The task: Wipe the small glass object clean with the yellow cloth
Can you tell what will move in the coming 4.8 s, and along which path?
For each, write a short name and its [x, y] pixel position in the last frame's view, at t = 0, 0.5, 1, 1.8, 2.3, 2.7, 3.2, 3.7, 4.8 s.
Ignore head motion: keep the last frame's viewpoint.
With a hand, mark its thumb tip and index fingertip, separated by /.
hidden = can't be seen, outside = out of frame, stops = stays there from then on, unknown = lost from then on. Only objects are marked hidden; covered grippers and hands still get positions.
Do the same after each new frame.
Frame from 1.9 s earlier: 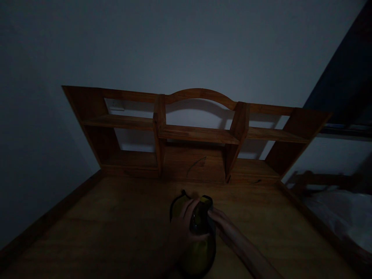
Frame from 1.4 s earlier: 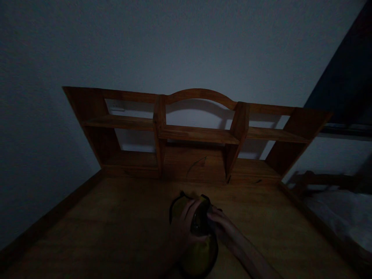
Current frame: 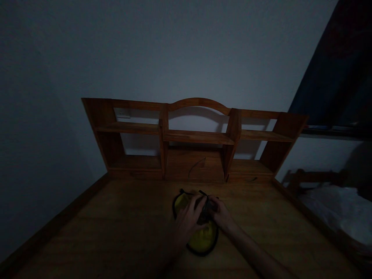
left hand: [202, 224]/[207, 198] [204, 228]/[208, 199] [205, 222]/[198, 195] [204, 219]/[199, 193] [207, 223]/[203, 197] [208, 225]/[203, 198] [209, 228]/[205, 199] [210, 231]/[206, 200] [211, 231]/[207, 200]

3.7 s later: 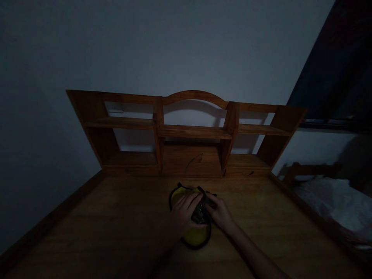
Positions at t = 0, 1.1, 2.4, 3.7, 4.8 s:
small faceted glass dish: [199, 210] [200, 210] [196, 202] [194, 198] [202, 209]
yellow cloth with dark trim: [194, 229] [194, 230] [192, 224] [191, 224] [190, 211]
left hand: [206, 226]/[203, 195] [208, 226]/[203, 195] [203, 215]/[194, 189] [198, 210]/[192, 184] [203, 219]/[204, 193]

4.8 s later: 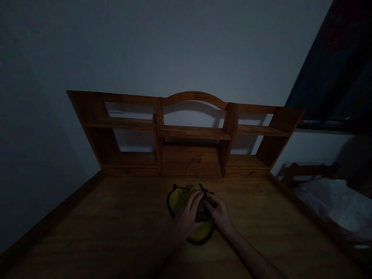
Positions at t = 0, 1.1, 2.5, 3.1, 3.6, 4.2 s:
yellow cloth with dark trim: [189, 211] [193, 221] [187, 208] [189, 206] [190, 212] [189, 212]
left hand: [202, 219]/[204, 193] [199, 213]/[201, 194] [198, 212]/[201, 193] [195, 212]/[208, 200] [204, 221]/[203, 196] [204, 221]/[200, 194]
right hand: [204, 201]/[202, 194] [207, 197]/[202, 194] [204, 207]/[203, 190] [204, 203]/[202, 194] [206, 203]/[202, 203] [202, 205]/[201, 198]

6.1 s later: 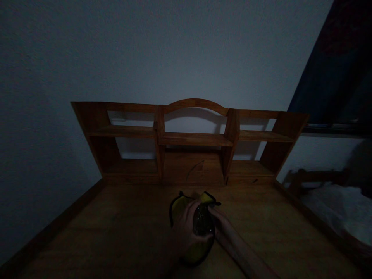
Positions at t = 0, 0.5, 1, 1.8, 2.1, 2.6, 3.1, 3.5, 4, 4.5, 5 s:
small faceted glass dish: [203, 221] [204, 220] [204, 221] [200, 218] [196, 211] [198, 211] [199, 211] [198, 208] [198, 209] [204, 220] [198, 212]
yellow cloth with dark trim: [192, 226] [193, 224] [193, 226] [192, 224] [194, 233] stops
left hand: [208, 234]/[199, 202] [209, 234]/[201, 201] [208, 234]/[201, 202] [206, 232]/[196, 201] [203, 222]/[192, 197] [204, 224]/[191, 195] [204, 222]/[193, 196] [203, 219]/[192, 195] [199, 218]/[195, 197] [199, 228]/[208, 209] [200, 219]/[194, 196]
right hand: [210, 208]/[205, 206] [211, 207]/[206, 206] [210, 209]/[206, 205] [209, 208]/[203, 206] [209, 211]/[202, 205] [211, 209]/[206, 200] [212, 207]/[207, 199] [210, 210]/[206, 201] [207, 212]/[205, 203] [206, 214]/[206, 210] [207, 211]/[204, 203]

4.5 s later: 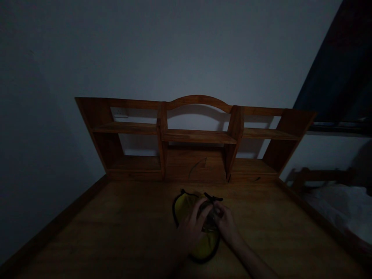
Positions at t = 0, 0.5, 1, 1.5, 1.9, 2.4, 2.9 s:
small faceted glass dish: [208, 216] [201, 208] [203, 210] [203, 211] [201, 210] [227, 197] [246, 188]
yellow cloth with dark trim: [197, 229] [198, 230] [195, 232] [199, 240] [223, 242] [251, 245] [279, 247]
left hand: [202, 224]/[211, 206] [203, 215]/[198, 193] [212, 226]/[201, 194] [212, 228]/[201, 195] [212, 226]/[201, 199] unknown

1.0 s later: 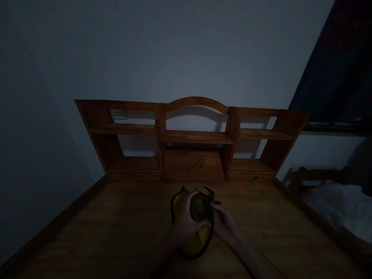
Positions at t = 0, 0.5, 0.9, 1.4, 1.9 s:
small faceted glass dish: [200, 208] [200, 210] [199, 209] [224, 196] [243, 187]
yellow cloth with dark trim: [192, 229] [196, 238] [219, 240] [247, 242] [274, 244]

